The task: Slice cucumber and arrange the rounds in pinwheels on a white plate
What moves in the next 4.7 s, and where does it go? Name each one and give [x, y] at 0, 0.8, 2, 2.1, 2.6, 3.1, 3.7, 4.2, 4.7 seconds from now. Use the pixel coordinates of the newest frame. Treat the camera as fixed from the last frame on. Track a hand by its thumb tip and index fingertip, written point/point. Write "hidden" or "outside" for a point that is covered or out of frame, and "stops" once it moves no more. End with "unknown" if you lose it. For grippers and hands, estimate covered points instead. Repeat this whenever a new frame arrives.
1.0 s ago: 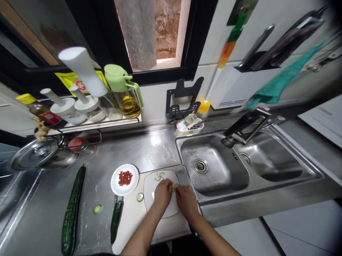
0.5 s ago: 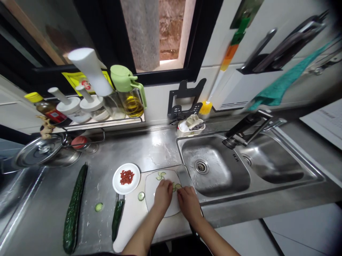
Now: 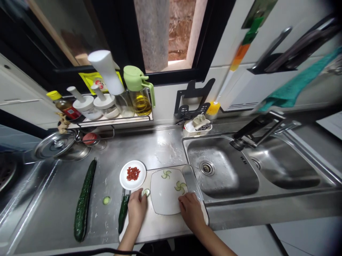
thin cucumber slice: [146, 193] [151, 194] [167, 200] [169, 202] [171, 207] [171, 210] stops
left hand: [143, 194]/[142, 189] [149, 194]/[149, 194] [167, 196]/[167, 194] [167, 198]/[167, 198] [167, 201]/[169, 205] [167, 202]/[169, 201] [167, 202]/[169, 203] [152, 198]/[154, 193] [144, 195]/[146, 190]
right hand: [182, 200]/[179, 202] [175, 203]/[171, 204] [174, 203]/[172, 203] [175, 204]/[172, 205] [176, 205]/[174, 207] [176, 208]/[174, 211] [175, 211]/[174, 211] stops

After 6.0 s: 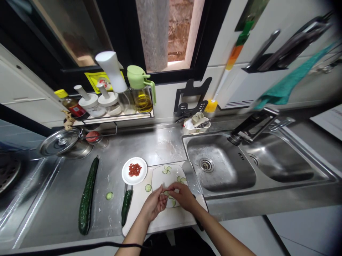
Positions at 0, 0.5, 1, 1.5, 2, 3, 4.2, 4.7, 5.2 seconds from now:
thin cucumber slice: [165, 192] [168, 193] [170, 195] [171, 198] [172, 199] [169, 201] stops
thin cucumber slice: [149, 188] [149, 188] [149, 188] [149, 188] [149, 188] [149, 187] [159, 188] [160, 187] [157, 185]
left hand: [163, 184]/[166, 189] [167, 191]/[167, 187] [167, 197]/[167, 198] [167, 199]/[169, 202] [167, 200]/[169, 200] [146, 190]/[147, 185] [157, 183]/[159, 189] [158, 186]/[158, 184] [153, 186]/[155, 187]
right hand: [169, 191]/[168, 192] [172, 191]/[171, 191] [176, 193]/[173, 194] [175, 193]/[174, 195] [173, 193]/[174, 195] [177, 195]/[177, 198] [164, 188]/[162, 189] [166, 186]/[164, 187] [163, 181]/[162, 183]

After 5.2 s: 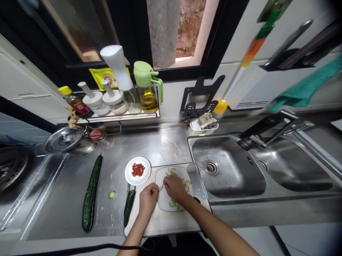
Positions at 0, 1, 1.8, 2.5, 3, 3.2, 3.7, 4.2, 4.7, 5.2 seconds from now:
thin cucumber slice: hidden hidden [152, 188] [160, 194] [162, 198] [163, 196] [160, 188] stops
left hand: [156, 188]/[158, 189] [154, 187]/[156, 187] [148, 190]/[150, 190] [161, 195]/[159, 195] [161, 194]/[161, 193] [161, 195]/[161, 190] [158, 185]/[159, 185] [157, 183]/[160, 183] stops
right hand: [167, 183]/[165, 186] [165, 183]/[164, 185] [169, 193]/[168, 195] [165, 194]/[162, 195] [167, 199]/[166, 202] [170, 199]/[166, 197] [165, 191]/[163, 192] [166, 189]/[163, 190] stops

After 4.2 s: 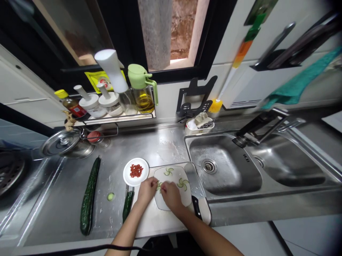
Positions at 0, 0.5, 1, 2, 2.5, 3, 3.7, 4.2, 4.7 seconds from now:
red goji berry: hidden hidden hidden [135, 177] [138, 182] [158, 188] stops
left hand: [155, 183]/[158, 183] [155, 182]/[158, 181] [155, 183]/[158, 183] [136, 177]/[138, 178] [142, 179]/[143, 181] [158, 187]/[159, 192] [157, 188]/[160, 190] [157, 188]/[158, 191] [137, 179]/[138, 179]
right hand: [164, 189]/[161, 190] [164, 188]/[161, 190] [164, 188]/[162, 190] [172, 197]/[170, 198] [172, 196]/[170, 198] [168, 192]/[164, 191] [165, 190]/[159, 186] [166, 189]/[160, 186] [169, 191]/[164, 189]

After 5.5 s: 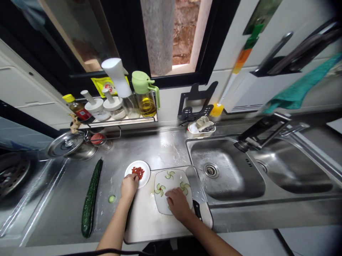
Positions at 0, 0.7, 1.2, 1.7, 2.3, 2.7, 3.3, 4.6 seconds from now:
red goji berry: [136, 176] [160, 176] [171, 176] stops
red goji berry: hidden hidden hidden hidden hidden hidden [137, 175] [186, 188]
left hand: [136, 177]/[138, 175] [158, 177]/[161, 177] [169, 175]/[172, 177] [168, 176]/[172, 177] [163, 177]/[165, 174] [136, 184]/[137, 182] [138, 175]/[140, 177] [184, 189]/[185, 192]
right hand: [169, 197]/[166, 197] [174, 188]/[171, 187] [176, 182]/[172, 176] [175, 181]/[172, 176] [177, 181]/[173, 177] [177, 190]/[173, 188] [175, 193]/[172, 192] [191, 191]/[187, 189]

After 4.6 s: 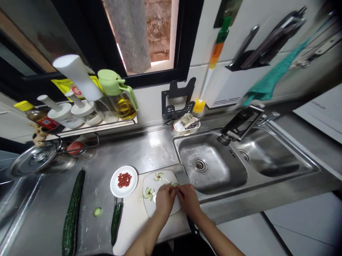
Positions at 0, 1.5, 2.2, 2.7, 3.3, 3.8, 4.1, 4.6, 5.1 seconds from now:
red goji berry: hidden hidden hidden hidden hidden hidden [122, 184] [121, 186] [160, 204]
left hand: [172, 189]/[174, 192] [172, 189]/[174, 189] [172, 189]/[173, 190] [171, 189]/[174, 189] [172, 189]/[173, 189] [137, 189]/[139, 187] [123, 186]/[123, 183] [123, 185]/[125, 184] [158, 204]/[161, 206]
right hand: [179, 190]/[175, 188] [178, 189]/[173, 187] [177, 188]/[173, 187] [176, 188]/[173, 187] [178, 189]/[174, 186] [174, 193]/[169, 190] [170, 195]/[165, 195] [170, 196]/[166, 195] [171, 201]/[166, 199]

